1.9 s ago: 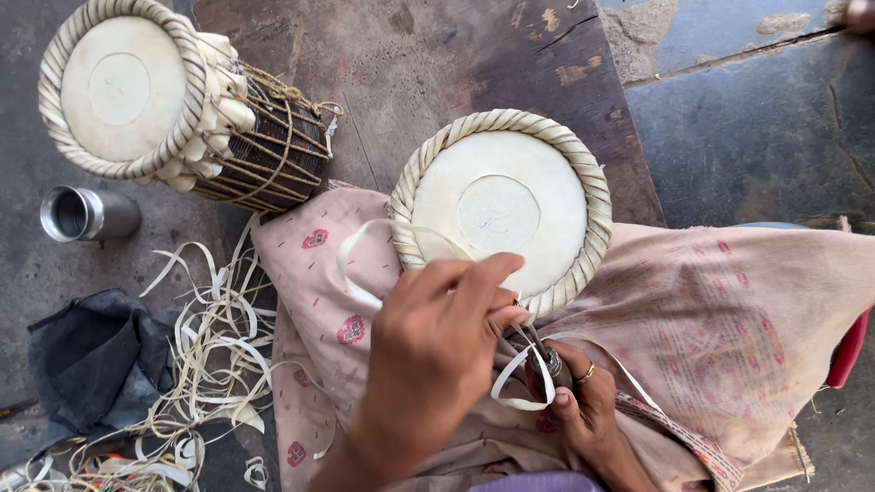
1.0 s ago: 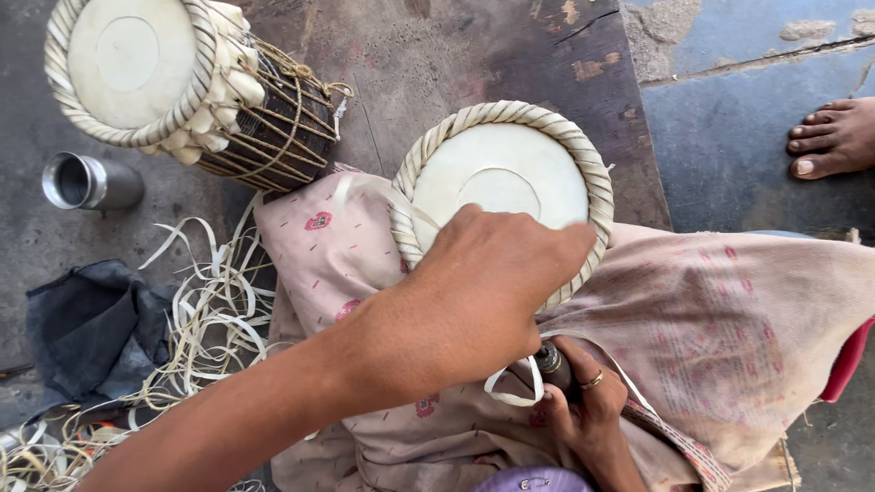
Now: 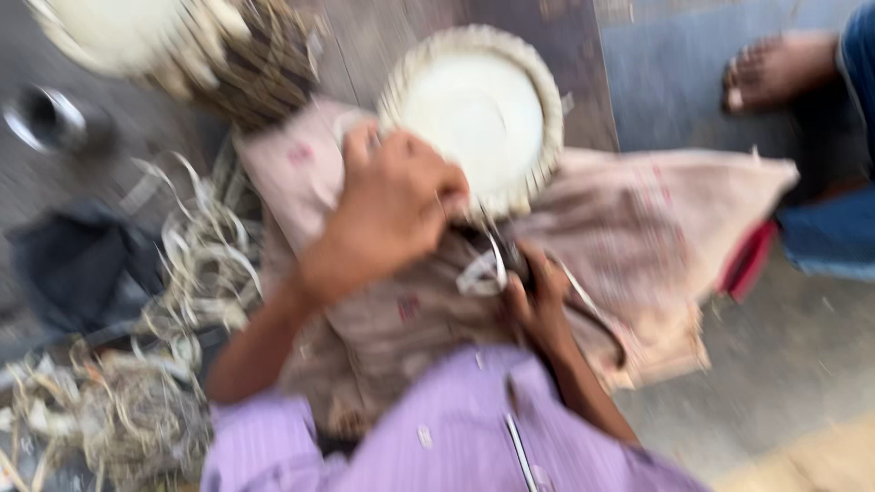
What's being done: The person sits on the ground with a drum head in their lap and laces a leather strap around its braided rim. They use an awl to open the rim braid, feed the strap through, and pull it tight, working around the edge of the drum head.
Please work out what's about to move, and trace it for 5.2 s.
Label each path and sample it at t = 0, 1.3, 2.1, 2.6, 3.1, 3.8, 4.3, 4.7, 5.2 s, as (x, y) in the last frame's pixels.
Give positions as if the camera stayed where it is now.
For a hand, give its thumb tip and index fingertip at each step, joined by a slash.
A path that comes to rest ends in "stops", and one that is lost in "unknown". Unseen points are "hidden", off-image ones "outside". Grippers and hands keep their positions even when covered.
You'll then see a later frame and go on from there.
small drum with white head, braided rim and reddish body: (470, 123) (470, 123) (440, 57) (431, 73) (430, 95) (460, 107) (438, 99) (442, 118) (464, 115)
awl with dark wooden handle: (513, 260) (512, 275) (462, 234) (597, 244) hidden hidden hidden hidden hidden
cream leather lacing strap: hidden (426, 174) (437, 73) (417, 133) (467, 218) (490, 225) (515, 248) (485, 237) (507, 260)
left hand: (460, 212)/(459, 207) (479, 243)/(462, 244) (392, 82)/(388, 112) (389, 112)/(392, 138) (384, 153)/(395, 171) (424, 163)/(439, 177) (403, 155)/(420, 170) (414, 190)/(429, 191) (466, 218)/(461, 205)
right hand: (505, 280)/(517, 246) (496, 273)/(503, 243) (441, 226)/(454, 205) (587, 236)/(604, 222) (516, 51)/(543, 13) (501, 237)/(521, 259) (569, 326)/(577, 356) (509, 250)/(527, 213) (516, 276)/(518, 285)

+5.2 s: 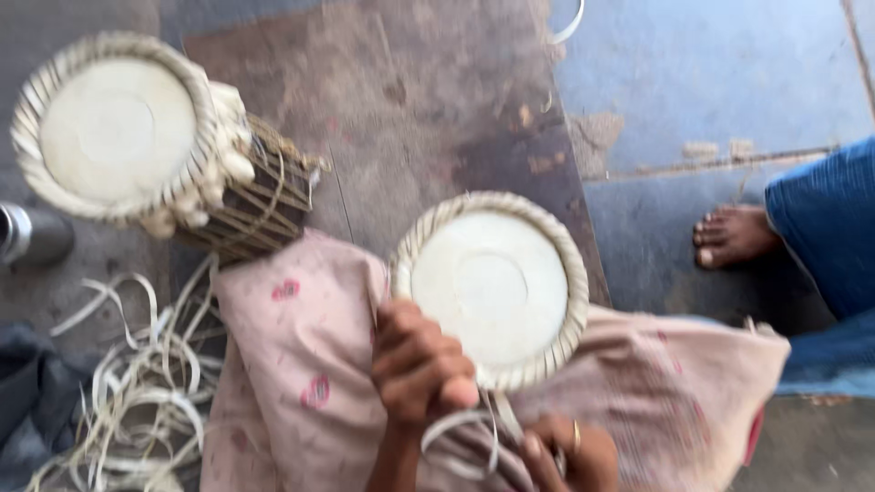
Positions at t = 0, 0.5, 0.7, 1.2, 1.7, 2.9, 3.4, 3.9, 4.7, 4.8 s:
small drum with white head, braided rim and reddish body: (489, 290) (508, 290) (516, 299) (519, 314) (531, 340) (530, 333) (529, 330) (529, 320) (535, 344) (535, 348)
awl with dark wooden handle: hidden hidden hidden (482, 221) (482, 221) (689, 303) (716, 431) (824, 480) (643, 409) (586, 384)
cream leather lacing strap: (509, 418) (552, 448) (579, 487) stops
left hand: (483, 396)/(468, 366) (454, 449)/(468, 368) (445, 465)/(484, 380) (451, 480)/(489, 396) outside/(501, 414) outside/(397, 423) (496, 461)/(516, 397) (534, 413)/(535, 411) (514, 455)/(503, 443) (507, 467)/(496, 445)
right hand: (515, 433)/(518, 445) (548, 413)/(550, 419) (596, 260)/(601, 267) (543, 273)/(545, 271) (558, 287)/(560, 286) (715, 291)/(717, 298) (816, 414)/(818, 426) outside (798, 403)/(802, 438) (728, 350)/(737, 388)

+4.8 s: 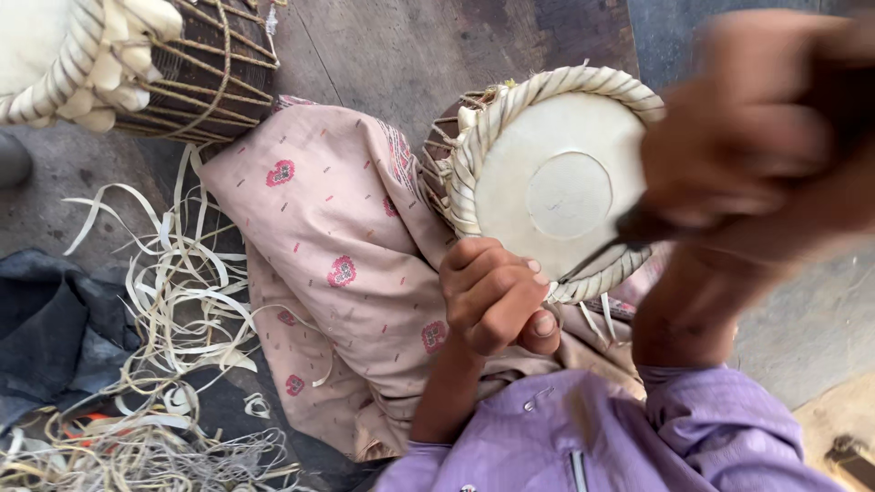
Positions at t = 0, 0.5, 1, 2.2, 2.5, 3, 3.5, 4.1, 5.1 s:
small drum with white head, braided rim and reddish body: (563, 187) (566, 186) (577, 218) (574, 187) (589, 177) stops
awl with dark wooden handle: (649, 221) (637, 241) (546, 276) (645, 226) (652, 213) stops
cream leather lacing strap: hidden hidden hidden hidden (516, 319) (500, 449) (482, 445) (421, 397) (432, 391)
left hand: (536, 309)/(523, 291) (533, 346)/(519, 335) (563, 355)/(541, 367) (499, 295)/(477, 278) (503, 348)/(523, 359) outside (543, 488)/(585, 486) (526, 325)/(521, 309) (530, 313)/(529, 307)
right hand: (815, 152)/(810, 197) outside/(855, 285) (787, 316)/(758, 322) (692, 241)/(698, 157) (626, 335)/(634, 323) (534, 377)/(477, 339) (515, 314)/(538, 289) (523, 330)/(531, 316) (552, 315)/(559, 303)

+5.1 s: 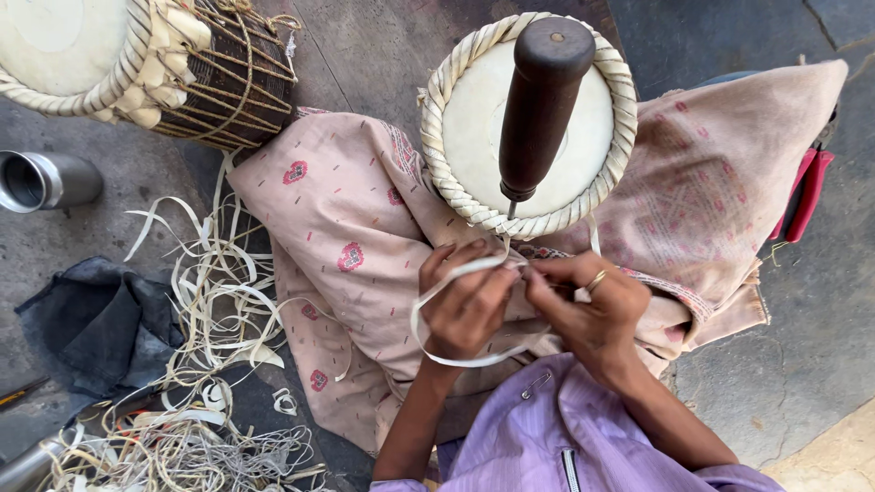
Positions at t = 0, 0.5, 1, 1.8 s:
cream leather lacing strap: (421, 344) (410, 324) (405, 325) (414, 343)
left hand: (511, 274)/(507, 265) (496, 242)/(485, 234) (502, 245)/(497, 239) (505, 266)/(506, 248)
right hand: (533, 277)/(539, 264) (521, 260)/(543, 277) (521, 257)/(541, 273) (516, 281)/(524, 266)

